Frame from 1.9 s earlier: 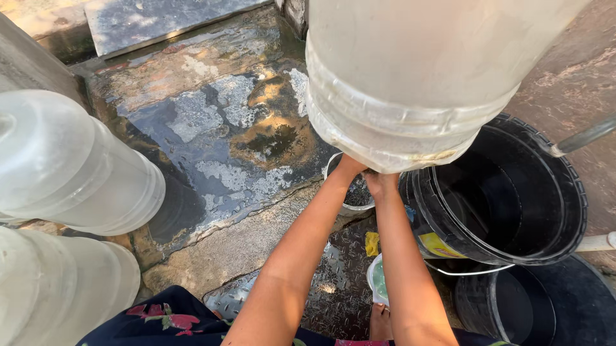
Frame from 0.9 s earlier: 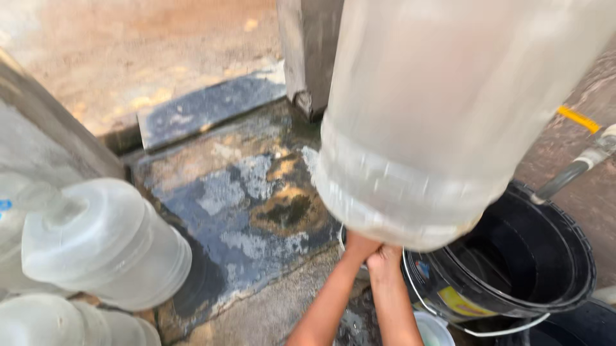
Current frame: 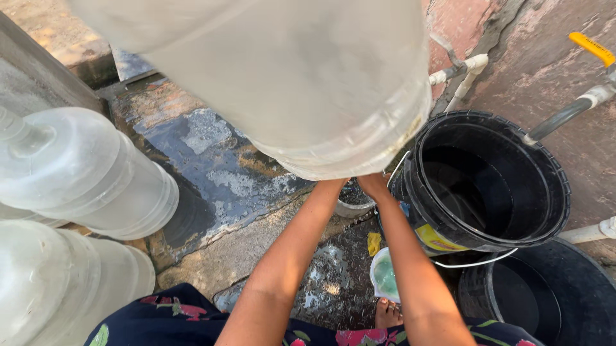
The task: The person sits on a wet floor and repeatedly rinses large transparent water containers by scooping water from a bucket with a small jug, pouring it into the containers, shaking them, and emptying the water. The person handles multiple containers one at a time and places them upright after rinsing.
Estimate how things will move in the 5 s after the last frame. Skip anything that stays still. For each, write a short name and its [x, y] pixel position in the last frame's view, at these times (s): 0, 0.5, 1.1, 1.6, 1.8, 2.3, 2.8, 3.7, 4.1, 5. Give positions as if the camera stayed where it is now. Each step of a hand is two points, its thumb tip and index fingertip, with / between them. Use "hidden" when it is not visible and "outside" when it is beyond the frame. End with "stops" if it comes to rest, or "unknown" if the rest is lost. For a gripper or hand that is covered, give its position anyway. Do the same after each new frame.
large dented transparent water container: [294, 72] [230, 163] [247, 211] [247, 204] [248, 208] [275, 200] [267, 205] [248, 208] [249, 206] [255, 189]
small white plastic jug: [386, 275] [386, 275] [351, 288] [152, 322] [88, 311] [229, 176] [238, 186] [154, 138] [213, 102] [455, 165]
left hand: [363, 142]/[354, 136] [228, 102]/[255, 89] [231, 141]/[288, 156] [243, 162]/[240, 148] [249, 169]/[250, 150] [217, 167]/[230, 165] [222, 164]/[221, 155] [274, 178]/[255, 136] [276, 177]/[252, 142] [268, 181]/[250, 152]
right hand: [359, 160]/[367, 146] [366, 238]/[386, 239] [366, 290]/[371, 282] [319, 259]/[336, 237] [296, 232]/[319, 205] [324, 171]/[339, 151] [342, 189]/[351, 168] [280, 153]/[284, 128] [286, 138]/[293, 124] [446, 169]/[463, 175]

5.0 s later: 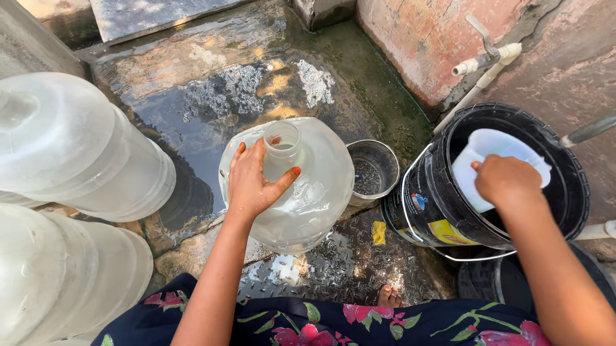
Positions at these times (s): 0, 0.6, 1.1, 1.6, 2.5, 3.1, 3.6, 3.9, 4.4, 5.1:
large dented transparent water container: [288, 185] [280, 202] [269, 208] [273, 206] [270, 205] [270, 200] [279, 197] [268, 201] [292, 195] [265, 166]
small white plastic jug: [496, 165] [471, 190] [528, 192] [329, 109] [340, 94] [486, 200] [422, 224] [413, 250] stops
left hand: [297, 174]/[277, 141] [292, 173]/[273, 143] [293, 172]/[272, 138] [301, 168]/[274, 132] [295, 164]/[272, 134] [286, 167]/[259, 129] [268, 168]/[259, 140] [208, 186]/[207, 174] [224, 219]/[238, 222] [174, 222]/[199, 199]
right hand: [474, 165]/[489, 172] [460, 179]/[467, 175] [516, 206]/[526, 207] [358, 156]/[371, 145] [360, 135]/[368, 123] [494, 221]/[509, 224] [400, 240]/[415, 232] [296, 209]/[330, 162] [344, 125]/[364, 99] [449, 77]/outside

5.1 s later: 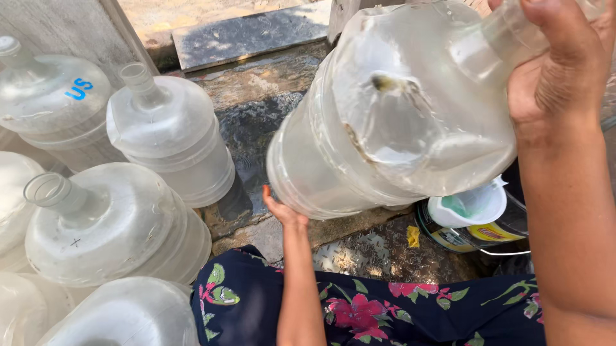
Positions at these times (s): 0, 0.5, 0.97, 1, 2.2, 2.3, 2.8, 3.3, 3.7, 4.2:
large dented transparent water container: [385, 115] [338, 105] [353, 137] [358, 125] [365, 103] [369, 109] [364, 177] [361, 175] [357, 176] [358, 183]
small white plastic jug: [468, 204] [468, 204] [468, 204] [468, 204] [468, 204] [468, 204] [468, 204] [501, 201] outside [579, 253]
left hand: [263, 191]/[275, 179] [188, 69]/[193, 80] [250, 101]/[235, 110] [251, 95]/[237, 97] [222, 98]/[219, 104] [256, 101]/[244, 95] [354, 189]/[344, 137] [344, 189]/[340, 139] [340, 188]/[336, 138] [333, 174]/[326, 137]
right hand: [540, 27]/outside [501, 151]/[473, 165] [493, 133]/[474, 145] [504, 128]/[485, 138] [518, 67]/[501, 78] [439, 61]/[433, 69] [366, 138]/[379, 119] [514, 236]/[505, 231] outside [563, 227]/[562, 204]

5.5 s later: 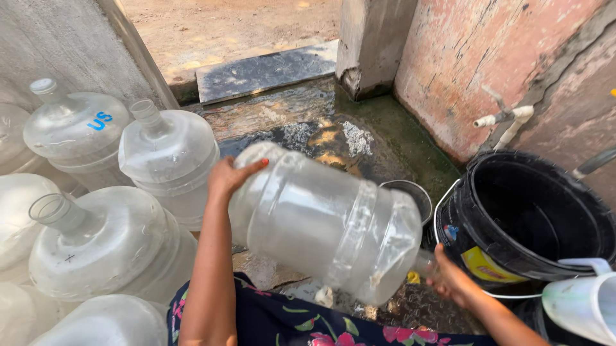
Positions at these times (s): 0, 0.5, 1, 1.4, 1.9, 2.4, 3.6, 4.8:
large dented transparent water container: [327, 223] [368, 140] [350, 181] [369, 146] [355, 170] [332, 171] [349, 208] [360, 139]
left hand: [262, 166]/[234, 163] [252, 132]/[230, 110] [254, 143]/[243, 145] [220, 133]/[233, 127] [234, 150]/[237, 149] [231, 141]/[226, 140] [249, 145]/[245, 160] [145, 146]/[202, 135]
right hand: [444, 243]/[428, 263] [509, 197]/[491, 189] [490, 196]/[470, 209] [509, 187]/[493, 181] [498, 183]/[484, 186] [463, 200]/[446, 210] [479, 201]/[468, 213] [538, 188]/[523, 176]

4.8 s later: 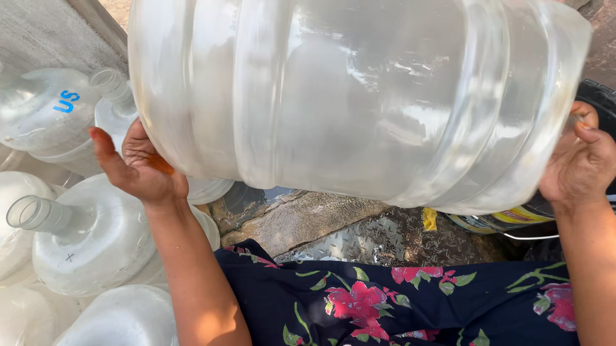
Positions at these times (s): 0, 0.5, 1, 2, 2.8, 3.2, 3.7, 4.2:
large dented transparent water container: [356, 96] [346, 192] [348, 96] [353, 102] [364, 96] [352, 176] [354, 77] [393, 91]
left hand: [99, 137]/[168, 113] [242, 131]/[242, 149] [136, 134]/[177, 109] [129, 142]/[167, 98] [128, 140]/[165, 135] [263, 145]/[240, 155] [246, 19]/outside [459, 42]/outside
right hand: [577, 130]/[558, 117] [469, 170]/[457, 198] [559, 117]/[533, 109] [555, 125]/[525, 118] [600, 111]/[564, 108] [483, 157]/[468, 170] [499, 125]/[471, 122] [389, 166]/[369, 162]

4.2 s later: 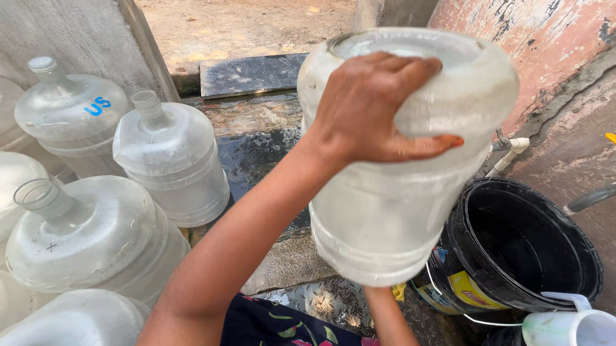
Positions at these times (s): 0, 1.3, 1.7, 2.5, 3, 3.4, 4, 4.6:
large dented transparent water container: [395, 159] [423, 114] [420, 123] [456, 110] [453, 97] [441, 93] [477, 84] [543, 77]
left hand: [455, 140]/[433, 62] [394, 211]/[387, 195] [401, 188]/[392, 175] [402, 195]/[393, 180] [424, 185]/[413, 166] [427, 179]/[422, 163] [426, 165]/[409, 151] [444, 162]/[431, 144]
right hand: [376, 221]/[359, 214] [394, 196]/[388, 185] [410, 191]/[410, 193] [407, 171]/[401, 162] [413, 183]/[407, 174] [417, 189]/[410, 186] [408, 166]/[402, 156] [438, 156]/[431, 142]

